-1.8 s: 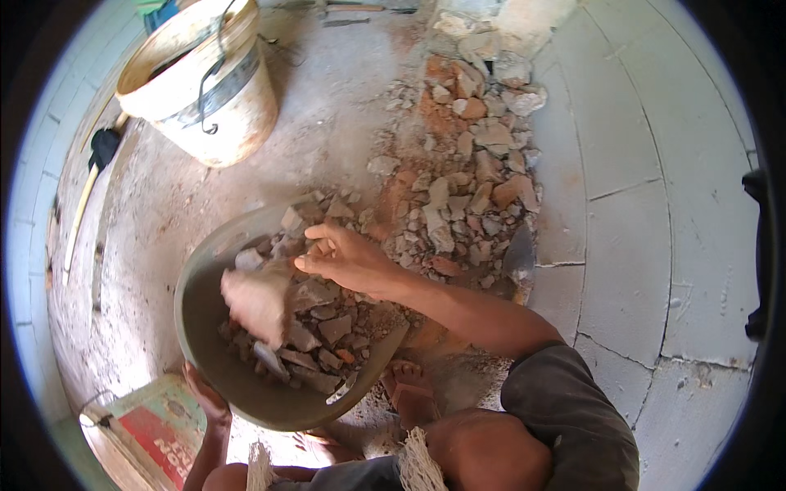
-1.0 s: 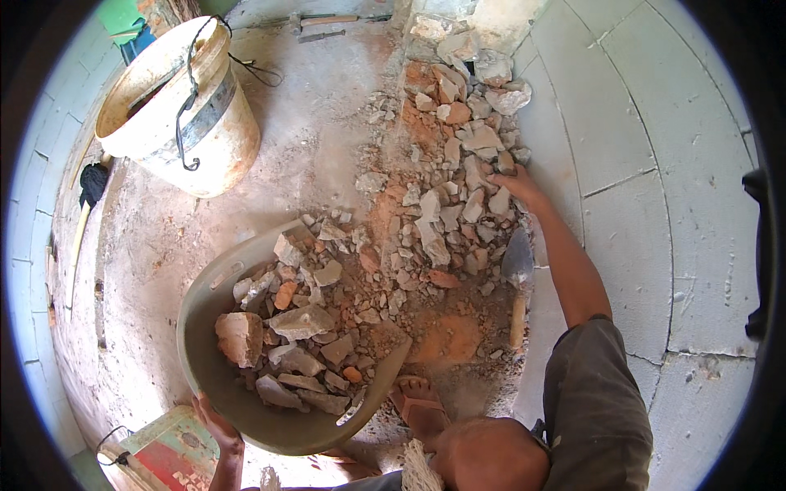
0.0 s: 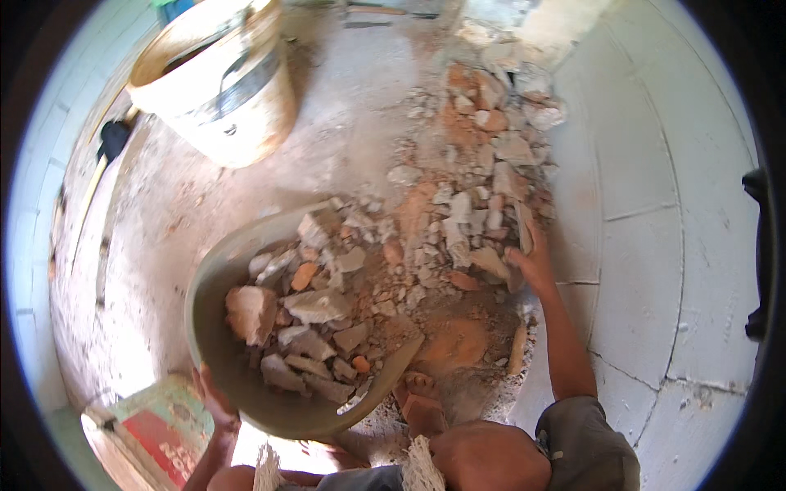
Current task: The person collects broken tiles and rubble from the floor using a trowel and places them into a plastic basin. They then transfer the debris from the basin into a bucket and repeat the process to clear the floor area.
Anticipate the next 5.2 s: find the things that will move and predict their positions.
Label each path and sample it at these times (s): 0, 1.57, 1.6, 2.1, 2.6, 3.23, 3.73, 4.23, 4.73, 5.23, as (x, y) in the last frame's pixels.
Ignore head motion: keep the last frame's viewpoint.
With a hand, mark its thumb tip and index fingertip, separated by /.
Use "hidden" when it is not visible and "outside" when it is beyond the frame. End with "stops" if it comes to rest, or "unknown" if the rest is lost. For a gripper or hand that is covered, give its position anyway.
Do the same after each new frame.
thin plaster shard: (524, 230) (226, 321) stops
thick pale concrete chunk: hidden (483, 201) (472, 208) (274, 376) stops
red brick fragment: hidden hidden hidden hidden hidden (477, 283) (286, 331) (294, 333) stops
flat pale plaster piece: (513, 149) (513, 149) (513, 149) (513, 149) (513, 149) (513, 149) (513, 149) (513, 149) (508, 161) (491, 177)
left hand: (228, 402)/(205, 364) (208, 370)/(209, 359) (209, 370)/(210, 359) (202, 400)/(196, 353) (208, 384)/(205, 352) (201, 371)/(212, 357) (216, 395)/(203, 357) (223, 390)/(205, 361) (193, 382)/(196, 368) (211, 379)/(212, 366)
right hand: (513, 251)/(529, 220) (485, 205)/(496, 185) (478, 216)/(488, 191) (425, 230)/(447, 200) (476, 234)/(493, 214) (465, 289)/(475, 270) (318, 344)/(330, 284) (502, 195)/(517, 183) (510, 149)/(527, 153) (494, 172)/(504, 163)

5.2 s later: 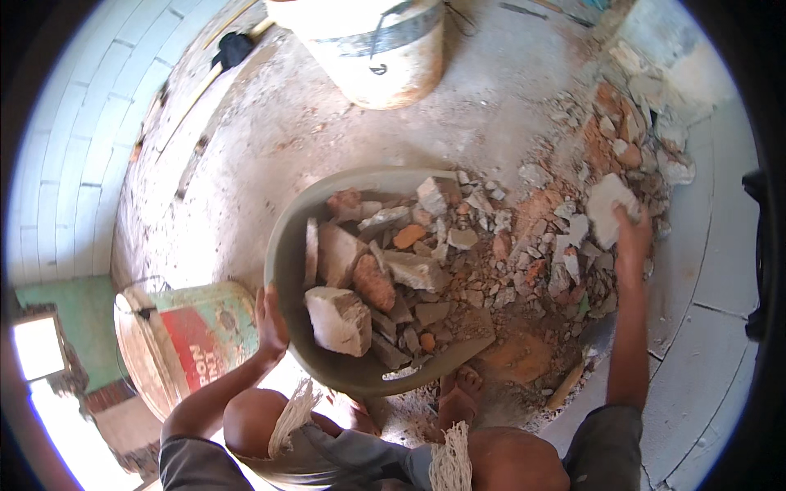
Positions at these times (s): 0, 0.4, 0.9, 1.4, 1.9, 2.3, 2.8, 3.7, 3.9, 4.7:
olive plastic scoop basin: (378, 280) (377, 283) (387, 281) (384, 285) (406, 390) outside (142, 456) (148, 429) (146, 440) (61, 412)
thick pale concrete chunk: (338, 320) (338, 320) (345, 318) (340, 326) (377, 475) outside outside hidden hidden hidden
red brick fragment: (373, 282) (373, 282) (394, 287) (390, 293) (350, 385) outside (177, 445) hidden hidden hidden
flat pale plaster piece: (610, 209) (340, 270) (358, 252) (350, 266) (337, 417) outside (139, 479) hidden hidden hidden
left hand: (269, 297)/(275, 285) (273, 278)/(283, 270) (351, 172)/(337, 176) (374, 188)/(352, 191) (282, 299)/(279, 323) (153, 447)/(183, 463) (130, 456)/(140, 464) (124, 429)/(133, 437) (126, 440)/(136, 447) unknown
right hand: (615, 204)/(625, 200) (397, 283)/(411, 263) (428, 391)/(418, 395) (422, 373)/(415, 372) (529, 441)/(528, 441) unknown

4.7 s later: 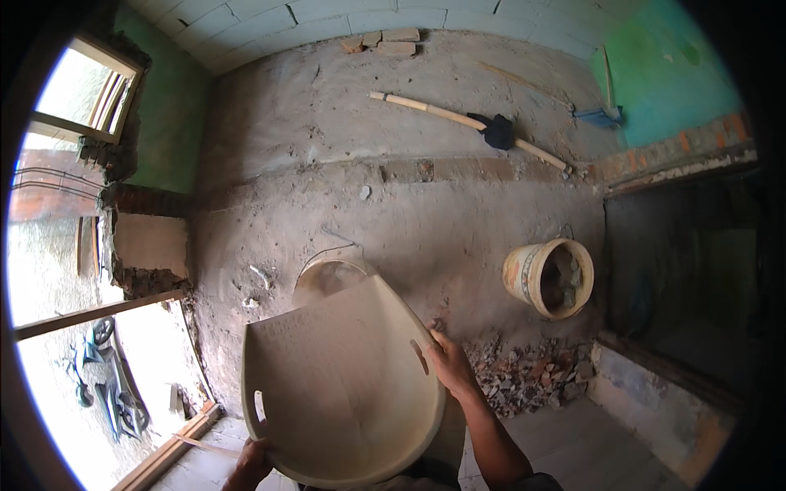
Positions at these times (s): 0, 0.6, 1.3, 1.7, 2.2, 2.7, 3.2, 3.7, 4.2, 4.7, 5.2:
olive plastic scoop basin: (341, 383) (320, 376) (453, 436) (551, 365) (509, 323) (499, 356) (471, 376) (508, 423) (586, 376) (594, 349) (589, 323)
small grey tile fragment: (365, 193) (365, 193) (365, 193) (369, 194) (354, 284) hidden hidden hidden hidden hidden hidden
left hand: (274, 447)/(275, 429) (342, 452)/(342, 441) (495, 435)/(500, 431) (579, 364)/(581, 356) (576, 305)/(575, 304) (553, 275)/(548, 271) (538, 326)/(526, 316) (541, 303)/(539, 296) (562, 343)/(561, 322) (578, 301)/(578, 291) (585, 276)/(584, 267)
right hand: (430, 342)/(427, 329) (432, 242)/(431, 240) (384, 191)/(375, 184) (378, 194)/(370, 186) (365, 279)/(353, 271) (396, 292)/(397, 275) (386, 310)/(388, 304) (436, 385)/(438, 379) (538, 351)/(537, 344) (534, 379)/(530, 373) (530, 388)/(525, 390)

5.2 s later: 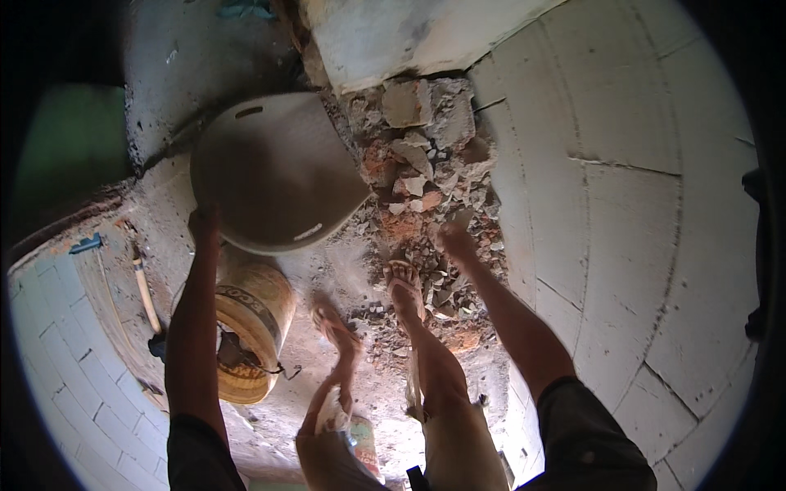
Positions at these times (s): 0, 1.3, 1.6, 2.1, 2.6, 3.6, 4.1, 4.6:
square concrete slab: (407, 103) (210, 299) (231, 367) (231, 367) (231, 367) hidden hidden hidden
large concrete slab with brick: (452, 117) hidden hidden (444, 105) (438, 87) (209, 359) (196, 356) (196, 356)
rough whitish concrete chunk: hidden hidden hidden hidden hidden hidden (412, 229) (469, 147)
left hand: (217, 210)/(209, 209) (380, 355)/(375, 331) (378, 357)/(371, 330) (369, 375)/(372, 347) (379, 353)/(379, 327) (383, 325)/(376, 312) (375, 364)/(381, 338) (373, 350)/(378, 324)
right hand: (437, 234)/(443, 234) (221, 315)/(205, 283) (259, 369)/(234, 356) (438, 119)/(473, 99) (436, 99)/(456, 76) (207, 342)/(187, 303) (358, 232)/(354, 213) (468, 179)/(467, 132)

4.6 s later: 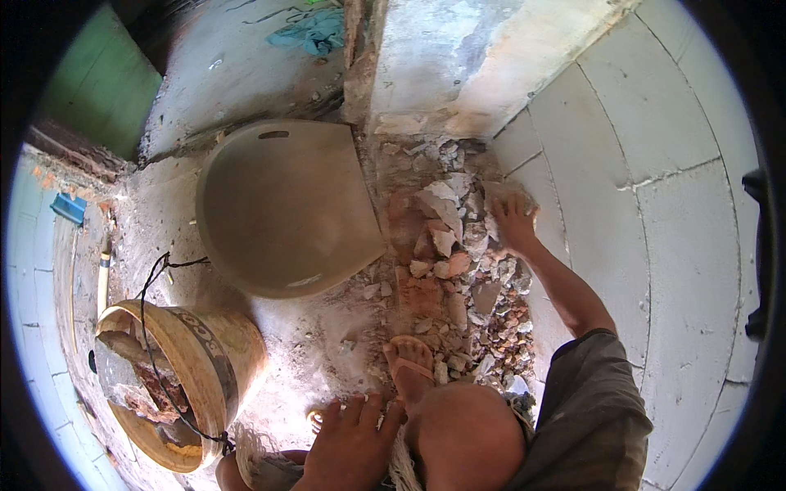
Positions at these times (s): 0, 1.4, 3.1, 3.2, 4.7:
olive plastic scoop basin: (290, 209) (290, 209) (284, 219) (283, 222) (289, 238)
rough whitish concrete chunk: (506, 206) (136, 478) (164, 434) stops
left hand: (387, 438)/(398, 401) (395, 415)/(382, 395) (222, 262)/(208, 256) (221, 264)/(208, 258) (229, 295)/(211, 283)
right hand: (494, 252)/(497, 201) (184, 432)/(153, 428) (418, 216)/(441, 175) (418, 215)/(441, 173) (395, 190)/(403, 171)

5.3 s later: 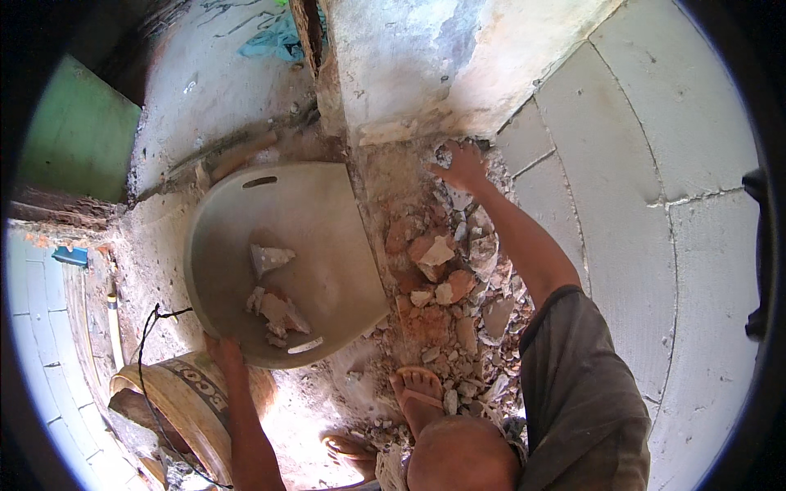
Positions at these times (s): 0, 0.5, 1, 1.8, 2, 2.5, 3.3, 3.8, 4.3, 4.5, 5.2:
left hand: (225, 332)/(212, 322) (219, 329)/(214, 323) (225, 325)/(214, 312) (237, 345)/(216, 329) (238, 344)/(215, 327) (232, 342)/(216, 329) (229, 335)/(216, 331) (225, 335)/(216, 328) (229, 336)/(222, 329) (229, 335)/(221, 332) (223, 332)/(215, 328)
right hand: (431, 169)/(445, 141) (452, 231)/(459, 209) (482, 293)/(473, 245) (417, 265)/(411, 224) (396, 259)/(393, 229) (431, 321)/(410, 293) (429, 254)/(446, 212) (469, 259)/(477, 225) (502, 346)/(491, 317) (493, 328)/(492, 302) (476, 323)/(471, 297)

